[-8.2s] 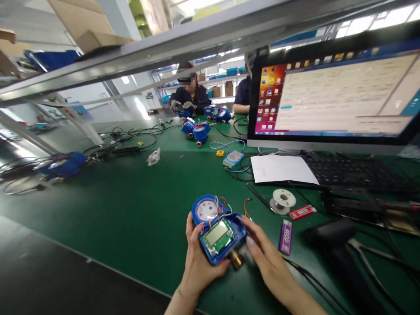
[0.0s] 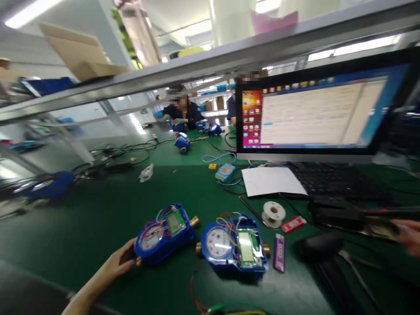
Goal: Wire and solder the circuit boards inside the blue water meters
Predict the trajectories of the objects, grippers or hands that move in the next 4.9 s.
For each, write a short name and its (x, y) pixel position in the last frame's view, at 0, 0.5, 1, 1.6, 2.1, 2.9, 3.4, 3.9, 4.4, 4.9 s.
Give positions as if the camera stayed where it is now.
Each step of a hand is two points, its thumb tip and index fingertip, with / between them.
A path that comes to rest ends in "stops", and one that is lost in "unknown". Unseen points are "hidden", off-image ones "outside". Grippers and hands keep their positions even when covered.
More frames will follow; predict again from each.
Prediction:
blue water meter with open circuit board: (164, 234) (168, 232) (165, 243) (164, 246) (167, 245) (151, 264) (155, 262) (156, 258) (152, 260) (151, 257)
purple lighter: (279, 252) (279, 252) (279, 252) (279, 252) (279, 252) (279, 252) (279, 252) (283, 248) (164, 305) (154, 295)
left hand: (131, 263)/(144, 244) (158, 216)/(153, 210) (163, 219)/(167, 223) (160, 220)/(163, 224) (161, 216)/(162, 221) (145, 249)/(148, 253) (153, 272)/(153, 270) (160, 261)/(163, 260) (150, 266)/(155, 267) (146, 269)/(148, 275)

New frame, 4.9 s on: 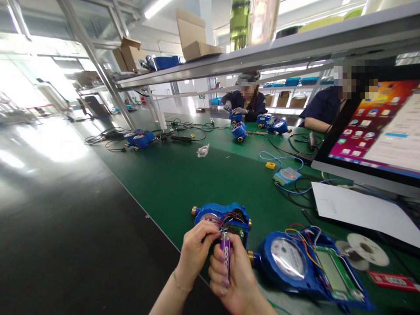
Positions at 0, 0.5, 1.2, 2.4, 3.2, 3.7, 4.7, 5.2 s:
purple lighter: (226, 255) (225, 254) (225, 252) (227, 249) (226, 247) (227, 246) (226, 247) (224, 254)
right hand: (227, 237)/(223, 260) (226, 237)/(224, 260) (226, 236)/(224, 259) (226, 234)/(225, 256) (226, 231)/(224, 251) (226, 231)/(224, 250) (225, 231)/(224, 250) (222, 234)/(221, 255)

